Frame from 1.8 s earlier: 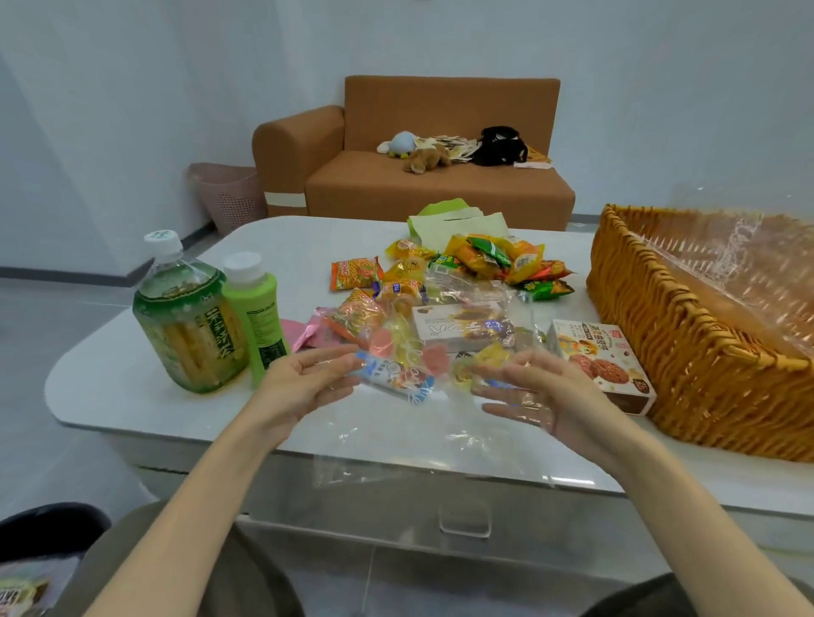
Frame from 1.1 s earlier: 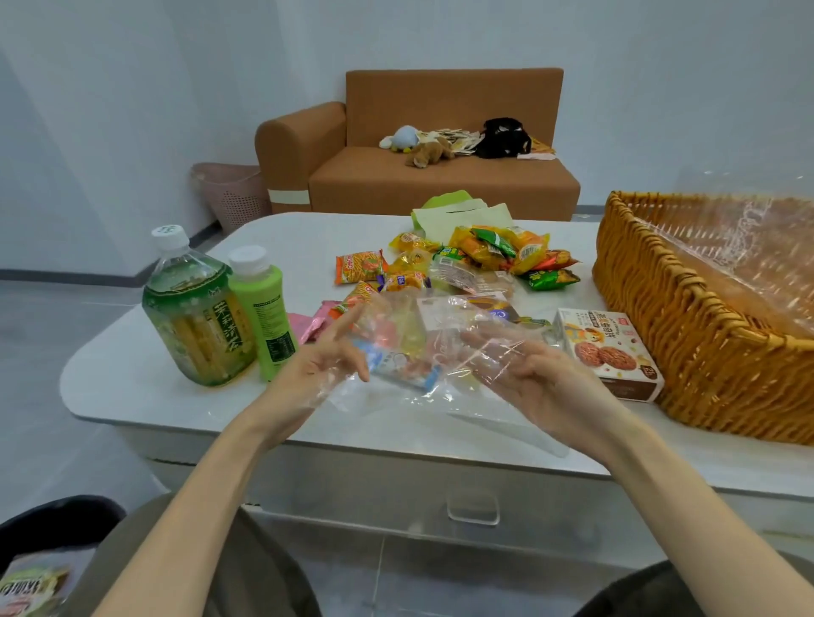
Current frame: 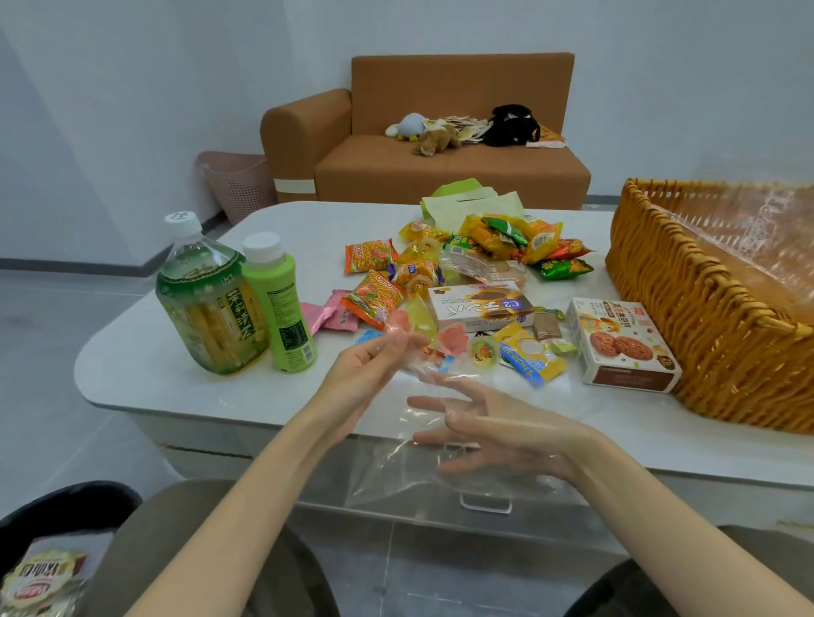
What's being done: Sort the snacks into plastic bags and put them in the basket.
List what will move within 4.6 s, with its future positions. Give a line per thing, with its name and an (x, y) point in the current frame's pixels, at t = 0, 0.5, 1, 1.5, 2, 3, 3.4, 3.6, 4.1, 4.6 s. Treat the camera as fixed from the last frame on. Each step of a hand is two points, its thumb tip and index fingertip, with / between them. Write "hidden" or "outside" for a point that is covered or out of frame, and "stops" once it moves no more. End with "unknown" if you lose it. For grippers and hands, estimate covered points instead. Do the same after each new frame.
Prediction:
clear plastic bag: (445, 433) (444, 409) (424, 399) (358, 414) (346, 430) (443, 387) (434, 387) (389, 403) (367, 408) (377, 404)
pink jelly cup: (453, 338) (453, 338) (453, 338) (453, 338) (457, 339) (398, 412) (370, 407) (326, 424) (313, 437) (319, 433)
green jelly cup: (483, 350) (483, 350) (483, 350) (483, 350) (467, 372) (433, 418) (413, 397) (375, 425) (353, 441) (357, 441)
pink jelly cup: (398, 322) (398, 322) (398, 322) (398, 322) (398, 322) (398, 322) (398, 322) (398, 322) (394, 322) (416, 282)
green jelly cup: (422, 318) (422, 318) (422, 318) (422, 318) (422, 318) (422, 318) (422, 318) (422, 318) (414, 310) (406, 302)
left hand: (410, 330)/(430, 342) (385, 319)/(409, 316) (343, 311)/(378, 307) (271, 329)/(298, 323) (260, 338)/(290, 330) (377, 285)/(404, 276) (344, 284)/(374, 286) (330, 300)/(349, 319) (307, 317)/(327, 324) (306, 309)/(331, 312)
right hand: (439, 420)/(416, 379) (409, 419)/(422, 363) (406, 414)/(419, 344) (485, 335)/(481, 317) (451, 342)/(454, 323) (443, 373)/(423, 350) (545, 292)/(536, 277) (498, 272)/(490, 263) (405, 333)/(380, 307) (414, 292)/(413, 265)

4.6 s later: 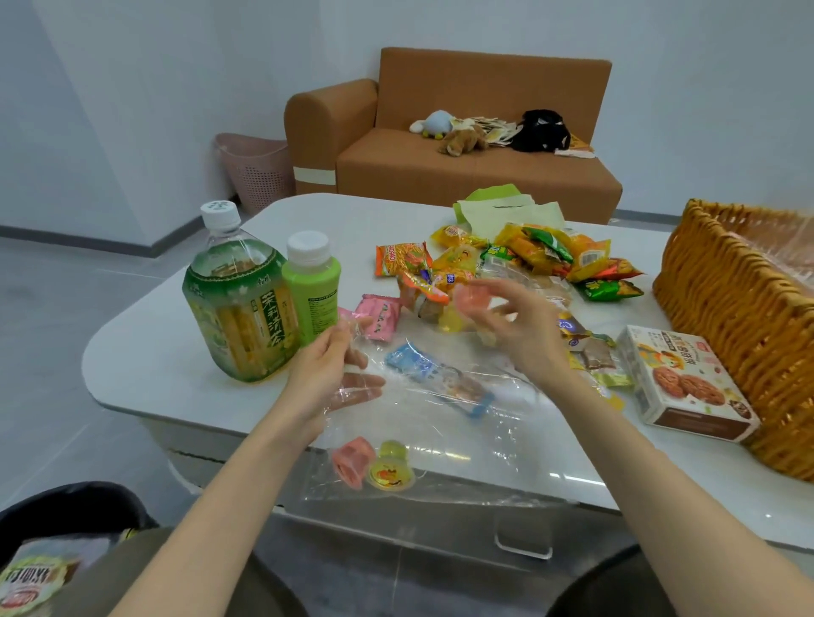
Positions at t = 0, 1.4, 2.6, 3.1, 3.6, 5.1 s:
clear plastic bag: (420, 433) (476, 411) (469, 425) (456, 415) (437, 407) (474, 405)
pink jelly cup: (354, 461) (423, 436) (383, 447) (383, 447) (386, 439) (434, 436)
green jelly cup: (390, 468) (462, 434) (428, 450) (428, 450) (433, 437) (474, 440)
pink jelly cup: (469, 298) (424, 375) (398, 408) (398, 408) (391, 398) (435, 401)
green jelly cup: (454, 318) (448, 389) (419, 415) (419, 415) (422, 405) (466, 409)
green jelly cup: hidden hidden (448, 312) (451, 313) (494, 263) (502, 406)
left hand: (347, 320)/(374, 324) (411, 291)/(434, 283) (414, 321)/(421, 317) (405, 304)/(415, 311) (375, 294)/(397, 291) (433, 304)/(448, 308)
right hand: (465, 308)/(466, 279) (470, 374)/(443, 356) (448, 320)/(439, 287) (440, 320)/(440, 300) (480, 262)/(482, 252) (505, 382)/(485, 355)

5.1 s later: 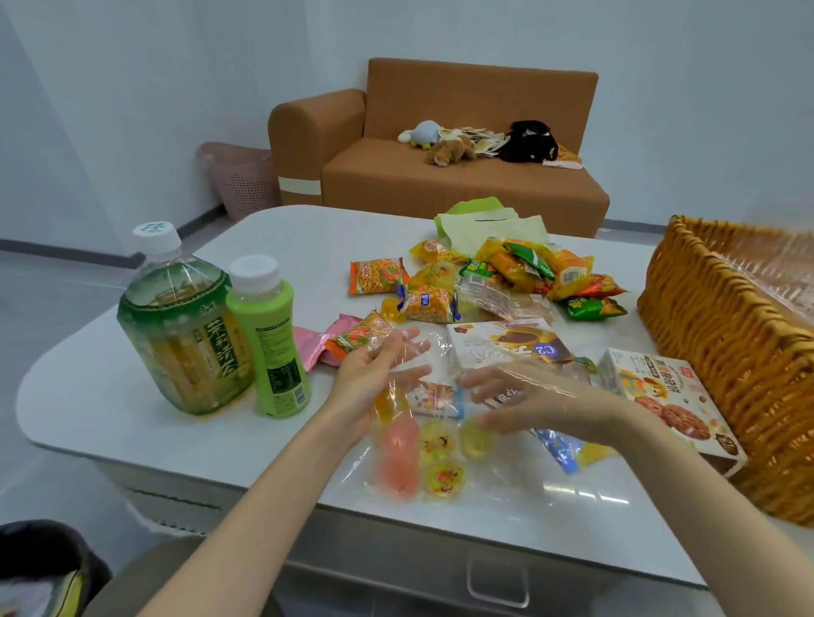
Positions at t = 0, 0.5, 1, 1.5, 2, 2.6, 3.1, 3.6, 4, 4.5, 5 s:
clear plastic bag: (445, 439) (439, 440) (425, 436) (419, 441) (424, 439) (432, 436) (432, 436) (432, 436) (432, 436) (428, 425) (438, 438)
green jelly cup: (444, 478) (434, 473) (429, 442) stops
pink jelly cup: (401, 436) (378, 444) (373, 437) stops
green jelly cup: (436, 443) (417, 440) (404, 421) stops
green jelly cup: (476, 439) (415, 408) stops
orange jelly cup: (393, 309) (393, 309) (393, 309) (390, 306) (420, 261) (401, 306) (403, 301) (403, 303) (390, 303) (378, 323) (433, 351)
green jelly cup: hidden hidden hidden hidden hidden hidden (467, 299) (461, 297) (534, 290) (443, 389) (448, 397)
left hand: (400, 330)/(418, 333) (404, 344)/(412, 346) (391, 353)/(385, 310) (383, 354)/(388, 311) (384, 338)/(376, 300) (425, 329)/(405, 284) (421, 322)/(404, 281) (423, 321)/(407, 280) (413, 325)/(391, 280) (402, 347)/(363, 313) (453, 382)/(431, 332)
right hand: (474, 417)/(456, 385) (446, 403)/(432, 393) (490, 272)/(485, 281) (390, 311)/(379, 285) (414, 262)/(422, 244) (403, 311)/(419, 306) (487, 295)/(479, 284) (451, 303)/(457, 285) (522, 277)/(525, 291) (466, 394)/(448, 387) (530, 312)/(526, 323)

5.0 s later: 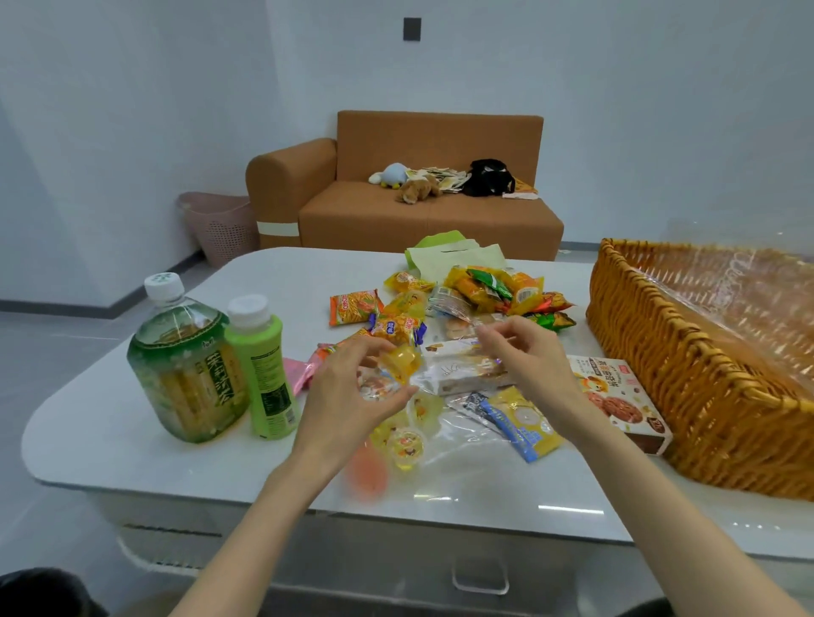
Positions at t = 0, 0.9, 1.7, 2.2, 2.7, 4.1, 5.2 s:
orange jelly cup: (401, 363) hidden (370, 389) hidden hidden (366, 408) hidden
green jelly cup: hidden hidden hidden hidden hidden (490, 312) (503, 385)
orange jelly cups: (407, 305) (407, 305) (407, 305) (407, 305) (407, 305) (403, 309) (377, 343)
left hand: (419, 388)/(398, 347) (387, 360)/(385, 330) (399, 372)/(398, 345) (423, 380)/(411, 366) (406, 346)/(408, 330) (413, 326)/(406, 295) (402, 339)/(383, 320)
right hand: (477, 325)/(477, 334) (474, 397)/(478, 407) (436, 389)/(419, 380) (460, 330)/(455, 326) (398, 300)/(388, 285) (466, 313)/(466, 293) (484, 402)/(473, 396)

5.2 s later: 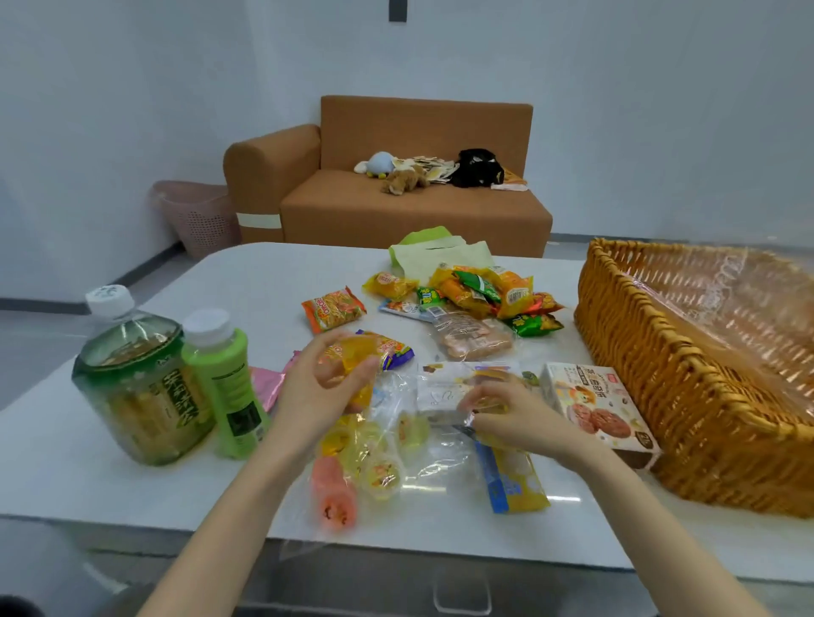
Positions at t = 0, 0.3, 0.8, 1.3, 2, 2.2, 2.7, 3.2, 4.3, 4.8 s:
clear plastic bag: (388, 458) (379, 451) (382, 472) (363, 477) (363, 477) (363, 477) (385, 473) (365, 468) (394, 472) (394, 472)
pink jelly cup: (336, 509) (333, 508) (309, 512) stops
green jelly cup: (382, 475) (379, 475) (355, 487) (351, 489) stops
pink jelly cup: (328, 475) (327, 474) (317, 473) (307, 473) (307, 473) (307, 473) (307, 473) (307, 473) hidden hidden
green jelly cup: (490, 397) (459, 400) (435, 494) stops
orange jelly cups: (354, 360) (328, 381) (341, 383) (457, 422) (516, 419) (518, 425) (478, 453) (395, 430) (379, 443) (379, 443)
left hand: (380, 357)/(360, 333) (341, 383)/(328, 361) (363, 374)/(347, 354) (484, 423)/(486, 391) (534, 450)/(519, 360) (513, 439)/(515, 363) (349, 389)/(343, 363) (350, 409)/(337, 368) (419, 366)/(409, 329) (473, 336)/(473, 309)
right hand: (469, 418)/(457, 411) (428, 423)/(423, 393) (432, 458)/(421, 432) (471, 412)/(465, 406) (521, 417)/(503, 404) (519, 418)/(507, 404) (473, 446)/(481, 415) (402, 434)/(384, 422) (491, 361)/(481, 357) (492, 306)/(489, 286)

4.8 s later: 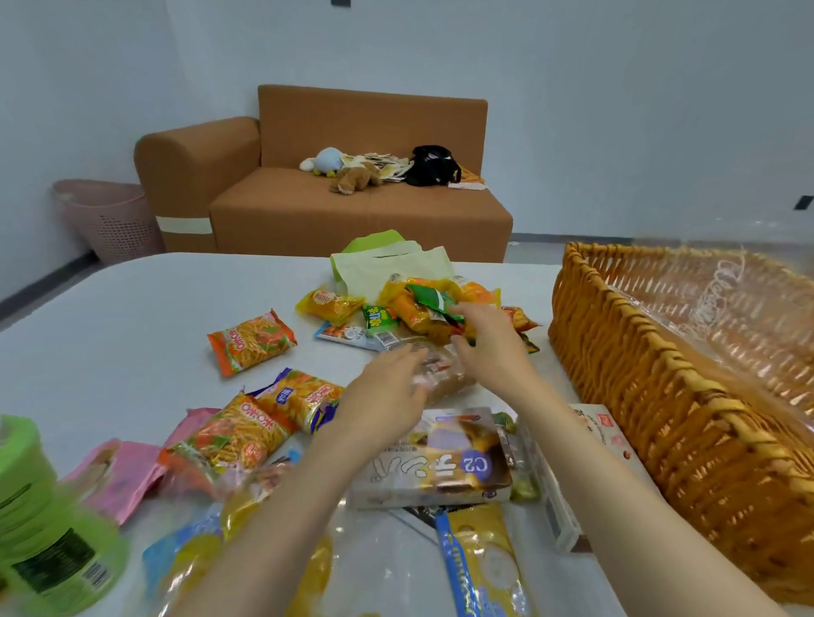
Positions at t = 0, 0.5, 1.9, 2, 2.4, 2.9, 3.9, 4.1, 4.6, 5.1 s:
clear plastic bag: (337, 560) (337, 560) (337, 560) (337, 560) (337, 560) (331, 543) (325, 532) (337, 533) (333, 530) (329, 528)
green jelly cup: outside outside outside outside outside outside outside outside outside (390, 613)
orange jelly cups: (309, 570) (309, 570) (309, 570) (309, 570) (309, 570) (309, 570) (309, 570) (309, 570) (309, 570) (289, 564)
orange jelly cup: hidden hidden (470, 279) (469, 268) (454, 373) (417, 559) (320, 555) stops
green snack packet: (432, 302) (421, 285) (358, 323) (350, 341) (336, 351) stops
yellow-orange snack packet: (408, 309) (405, 297) (300, 328) (302, 338) stops
clear packet of brown biscuits: (439, 371) (429, 372) (420, 389) stops
left hand: (430, 376)/(429, 338) (415, 374)/(412, 350) (375, 315)/(373, 283) (363, 333)/(361, 298) (384, 533)/(326, 445) (275, 579)/(264, 599) (276, 603)/(214, 476) (301, 608)/(216, 475) outside/(232, 488) outside/(263, 542)
right hand: (453, 331)/(449, 305) (420, 303)/(420, 289) (469, 267)/(468, 270) (472, 257)/(464, 258) (468, 362)/(456, 358) (412, 555)/(417, 528) (392, 519)/(365, 530) (418, 530)/(452, 585) (414, 559)/(448, 585) (412, 505)/(412, 514)

